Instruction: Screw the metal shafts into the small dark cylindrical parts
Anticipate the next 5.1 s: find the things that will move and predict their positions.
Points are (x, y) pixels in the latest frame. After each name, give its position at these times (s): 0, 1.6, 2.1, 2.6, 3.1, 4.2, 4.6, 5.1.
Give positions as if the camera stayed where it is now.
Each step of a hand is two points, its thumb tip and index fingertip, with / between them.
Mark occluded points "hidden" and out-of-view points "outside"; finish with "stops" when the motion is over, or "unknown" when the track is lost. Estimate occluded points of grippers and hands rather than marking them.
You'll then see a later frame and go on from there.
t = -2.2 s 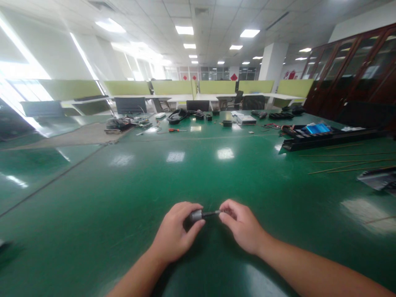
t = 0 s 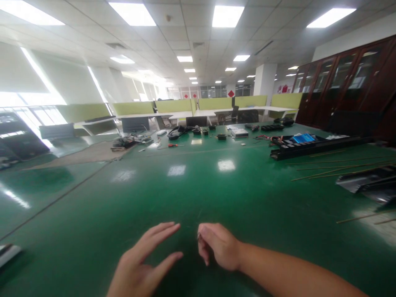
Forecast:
dark and silver cylindrical part: hidden hidden hidden (134, 227) (194, 226) stops
right hand: (201, 226)/(201, 248) (196, 233)/(198, 254) (193, 238)/(198, 256) (193, 251)/(197, 248) (210, 234)/(205, 214) (204, 232)/(201, 228) stops

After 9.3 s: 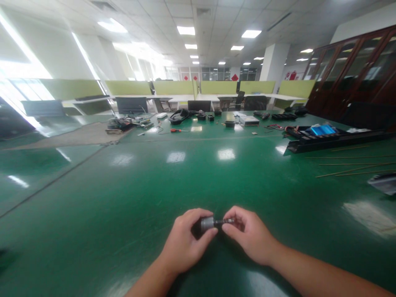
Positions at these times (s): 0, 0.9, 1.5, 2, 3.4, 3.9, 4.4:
small metal shaft: (230, 220) (230, 218) (230, 218) (230, 217) hidden hidden (221, 241)
right hand: (224, 227)/(225, 226) (225, 223)/(227, 224) (226, 221)/(228, 223) (226, 219)/(229, 222) (228, 208)/(233, 231) (224, 213)/(231, 232) (217, 256)/(216, 244)

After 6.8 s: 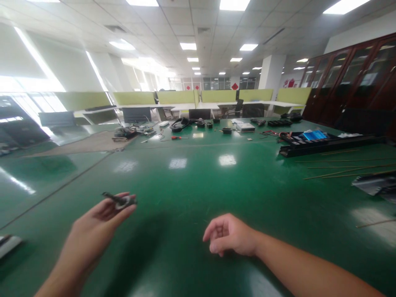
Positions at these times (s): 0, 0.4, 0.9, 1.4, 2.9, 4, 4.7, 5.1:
dark and silver cylindrical part: (123, 202) (194, 209) (198, 216) (203, 225) (203, 222) stops
small metal shaft: (110, 196) (163, 206) (213, 214) (218, 225) (219, 220) stops
left hand: (138, 201)/(133, 195) (199, 213)/(199, 204) (200, 223)/(204, 211) (207, 233)/(209, 223) (204, 229)/(206, 218) stops
right hand: (208, 256)/(204, 244) (216, 225)/(213, 210) (218, 230)/(213, 208) (219, 232)/(210, 217) (217, 230)/(211, 221) (215, 225)/(210, 224) stops

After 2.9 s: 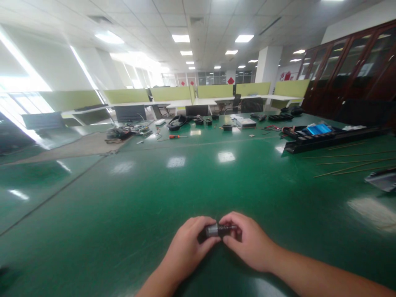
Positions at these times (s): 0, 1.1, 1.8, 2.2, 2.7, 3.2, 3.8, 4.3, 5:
dark and silver cylindrical part: (212, 231) (212, 232) (212, 232) (211, 232) (210, 230) (208, 229) (206, 227) (204, 225) (203, 225)
left hand: (214, 239)/(215, 226) (216, 239)/(215, 229) (216, 238)/(215, 229) (216, 238)/(215, 228) (214, 237)/(213, 225) (213, 236)/(212, 224) (211, 234)/(211, 222) (209, 232)/(209, 221) (208, 230)/(209, 220)
right hand: (228, 239)/(221, 231) (225, 234)/(220, 233) (225, 236)/(223, 235) (225, 234)/(223, 234) (224, 231)/(225, 233) (224, 230)/(224, 232) (225, 228)/(225, 230) stops

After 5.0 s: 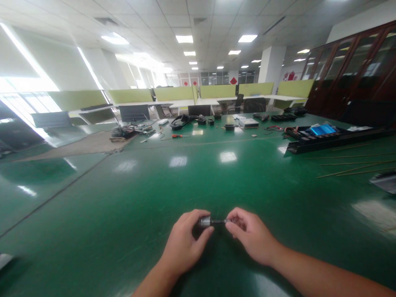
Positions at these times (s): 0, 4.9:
right hand: (226, 224)/(228, 227) (227, 239)/(217, 249)

